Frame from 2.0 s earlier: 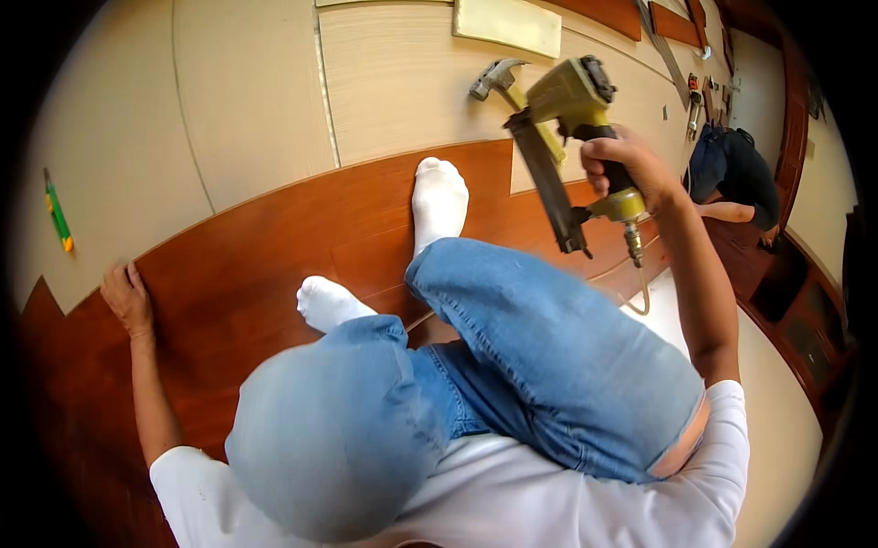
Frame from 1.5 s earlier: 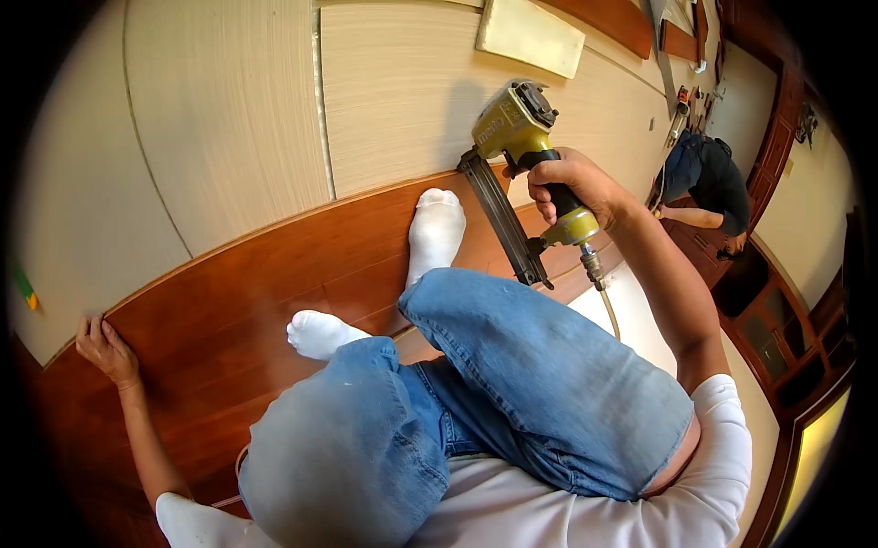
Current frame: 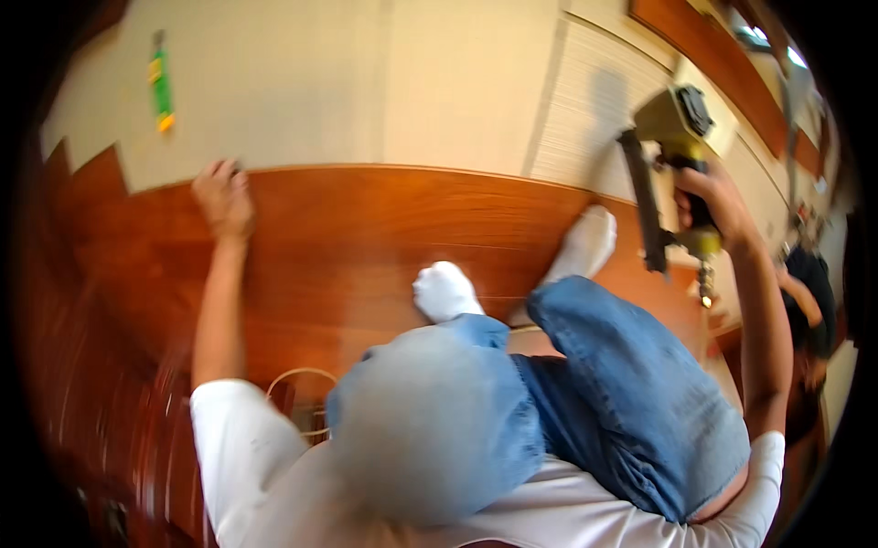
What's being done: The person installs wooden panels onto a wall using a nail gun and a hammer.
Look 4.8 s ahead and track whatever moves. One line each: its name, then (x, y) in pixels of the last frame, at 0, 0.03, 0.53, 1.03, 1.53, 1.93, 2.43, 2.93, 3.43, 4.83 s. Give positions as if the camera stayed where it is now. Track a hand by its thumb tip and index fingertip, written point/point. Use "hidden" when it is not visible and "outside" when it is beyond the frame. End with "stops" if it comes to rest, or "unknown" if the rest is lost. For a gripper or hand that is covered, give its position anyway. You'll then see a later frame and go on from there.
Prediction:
olive-gold pneumatic nail gun: (678, 164) (680, 166) (674, 164) (676, 172) (662, 175) (481, 131) (275, 130) (254, 129) (281, 126) (545, 157)
left hand: (244, 168)/(236, 153) (249, 162)/(240, 146) (181, 131)/(162, 129) (208, 138)/(189, 118) (212, 140)/(191, 118) (213, 135)/(191, 114) (210, 134)/(191, 112) (209, 135)/(191, 113) (209, 136)/(191, 113) (200, 143)/(187, 117)
right hand: (683, 180)/(681, 181) (685, 180)/(681, 179) (680, 178)/(684, 183) (680, 199)/(684, 198) (658, 195)/(664, 205) (514, 145)/(521, 160) (324, 154)/(333, 159) (300, 163)/(310, 174) (326, 160)/(336, 169) (561, 187)/(558, 193)

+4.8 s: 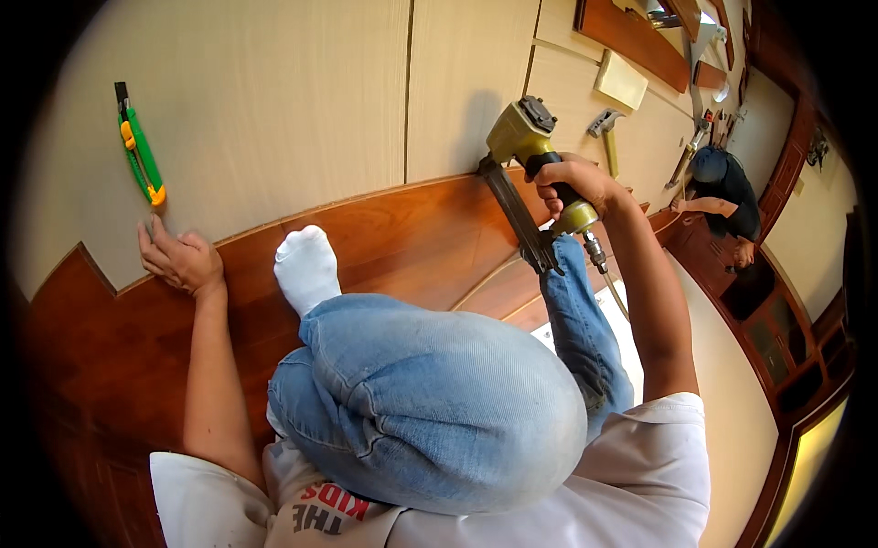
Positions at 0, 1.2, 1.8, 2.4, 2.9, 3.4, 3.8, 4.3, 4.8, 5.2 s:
olive-gold pneumatic nail gun: (531, 164) (518, 241) (505, 230) (519, 235) stops
green and yellow utility knife: (140, 151) (140, 151) (121, 110) (142, 18) stops
long reddish-brown wooden plank: (685, 16) (685, 16) (685, 16) (685, 16) outside (721, 32) (602, 81) (655, 144) (738, 68) hidden
left hand: (177, 235)/(154, 213) (159, 206)/(131, 210) (145, 126)/(125, 139) unknown
right hand: (538, 178)/(532, 180) (495, 260)/(537, 249) (480, 245)/(515, 240) (513, 64)/(528, 40) (485, 34)/(506, 11) (498, 37)/(518, 16) (638, 112)/(604, 49) (657, 119)/(639, 103) (803, 235)/(826, 216) (730, 143)/(773, 116)

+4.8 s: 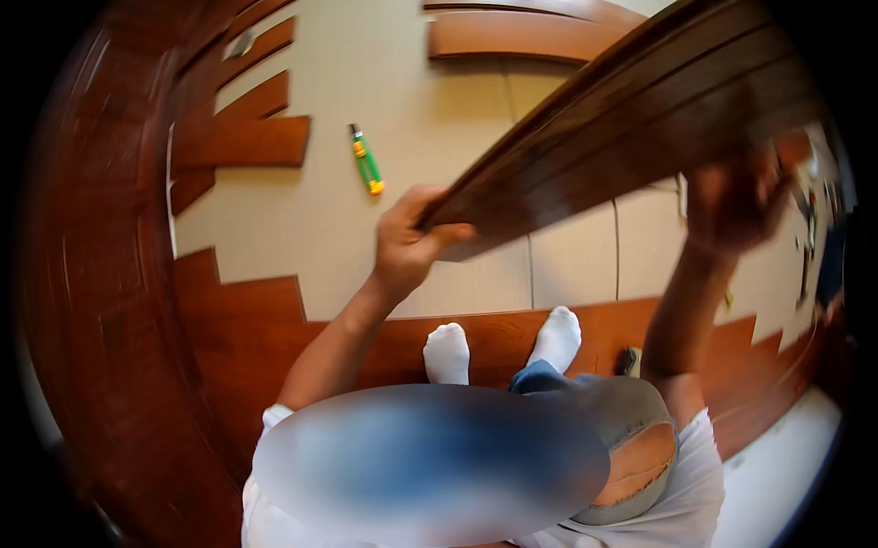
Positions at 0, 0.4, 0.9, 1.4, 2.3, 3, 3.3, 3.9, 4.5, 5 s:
claw hammer with yellow-green handle: (704, 262) (704, 262) (704, 262) (704, 262) (704, 262) (698, 255) (639, 220) (496, 207) (480, 222) (644, 272)
long reddish-brown wooden plank: (638, 123) (624, 56) (456, 262) (464, 273) (443, 289) (467, 290) (467, 288) (461, 288) (439, 292) (453, 289)
left hand: (468, 229)/(458, 197) (504, 245)/(458, 176) (421, 283)/(429, 275) (416, 281)/(410, 265) (394, 276)/(388, 268) (388, 281)/(378, 267) (393, 279)/(382, 264) (395, 277)/(384, 263) (403, 276)/(393, 267) (405, 278)/(393, 264)
right hand: (791, 187)/(774, 139) (600, 177)/(621, 135) (476, 293)/(450, 273) (622, 254)/(627, 244) (595, 276)/(601, 268) (697, 259)/(706, 255) (642, 236)/(651, 226) (512, 213)/(511, 209) (497, 227)/(497, 220) (641, 277)/(645, 285)

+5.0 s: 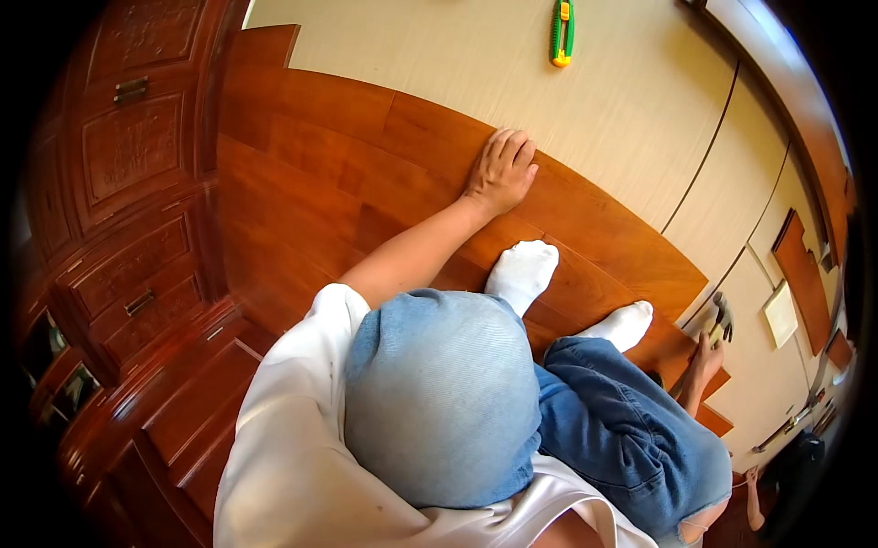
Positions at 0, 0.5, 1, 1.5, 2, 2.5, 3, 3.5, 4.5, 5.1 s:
claw hammer with yellow-green handle: (716, 330) (706, 333) (730, 245) (575, 121) (536, 90) (516, 93) (740, 253) (725, 251) (725, 294) (700, 346)
long reddish-brown wooden plank: (569, 208) (570, 205) (546, 189) (527, 179) (523, 175) (517, 176) (567, 209) (565, 206) (564, 203) (561, 199)
left hand: (535, 166)/(536, 144) (521, 159)/(527, 142) (413, 99)/(411, 92) (415, 93)/(410, 89) (405, 73)/(410, 86) (397, 73)/(404, 91) (386, 102)/(380, 99) (372, 88)/(367, 90) (376, 92)/(370, 91) (398, 93)/(396, 90)
right hand: (707, 328)/(704, 337) (697, 331)/(696, 339) (722, 250)/(728, 247) (582, 135)/(594, 132) (534, 100)/(546, 96) (523, 103)/(531, 93) (735, 261)/(744, 257) (728, 262)/(732, 254) (717, 280)/(724, 285) (693, 336)/(695, 345)

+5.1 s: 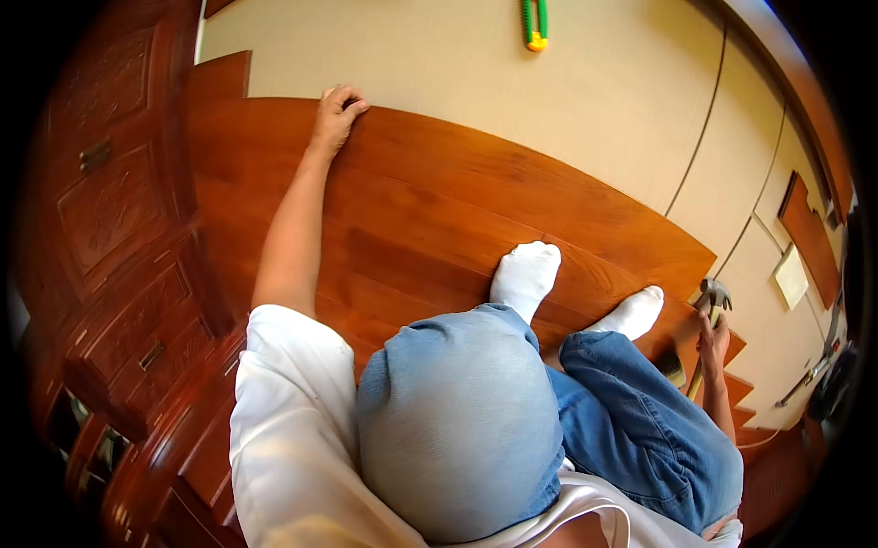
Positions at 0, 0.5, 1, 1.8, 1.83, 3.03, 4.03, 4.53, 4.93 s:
olive-gold pneumatic nail gun: (671, 367) (671, 367) (671, 367) (669, 379) (677, 375) (740, 182) (749, 198) (757, 159) (780, 175)
claw hammer with yellow-green handle: (712, 316) (747, 255) (741, 257) stops
left hand: (366, 102)/(363, 99) (393, 119)/(371, 97) (378, 151)/(357, 118) (354, 124)/(331, 107) (352, 125)/(330, 109) (359, 128)/(337, 110) (360, 128)/(338, 108) (374, 129)/(345, 107) (368, 133)/(340, 111)
right hand: (704, 309)/(707, 317) (740, 263)/(746, 271) (722, 307)/(722, 317) (637, 385)/(642, 391) (642, 386)/(645, 392) (733, 244)/(725, 250) (744, 260)/(735, 265) (754, 228)/(755, 237) (752, 211)/(755, 226)

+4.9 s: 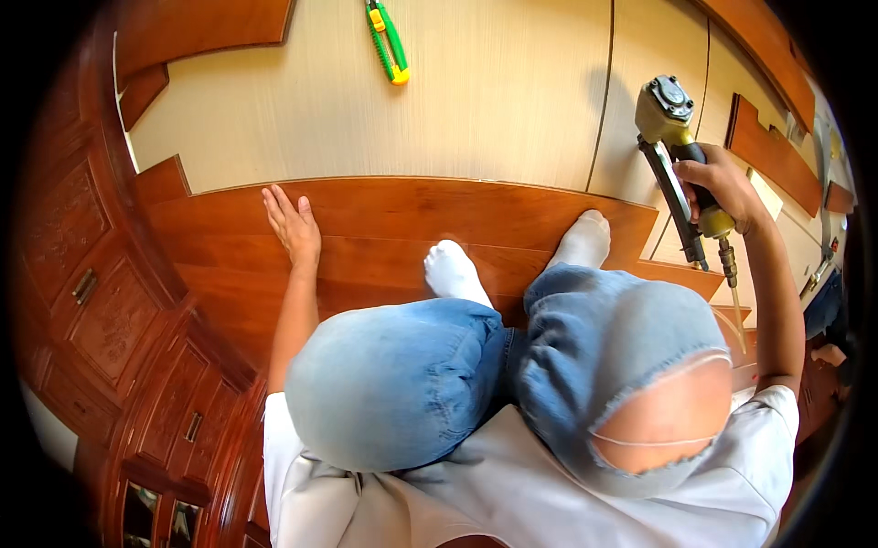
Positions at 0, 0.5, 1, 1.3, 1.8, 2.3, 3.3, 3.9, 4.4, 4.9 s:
olive-gold pneumatic nail gun: (676, 153) (675, 150) (630, 145) (367, 128) (268, 155) (258, 153) (352, 147) (468, 148) (532, 161) (568, 219)
left hand: (304, 198)/(274, 186) (279, 206)/(279, 190) (247, 192)/(243, 172) (227, 178)/(224, 159) (223, 183)/(223, 162) stops
right hand: (680, 169)/(689, 181) (683, 163)/(689, 162) (642, 165)/(650, 173) (412, 169)/(429, 174) (308, 190)/(321, 190) (295, 183)/(309, 188) (393, 179)/(407, 185) (505, 186)/(506, 191) (567, 191)/(566, 201) (564, 281)/(609, 221)

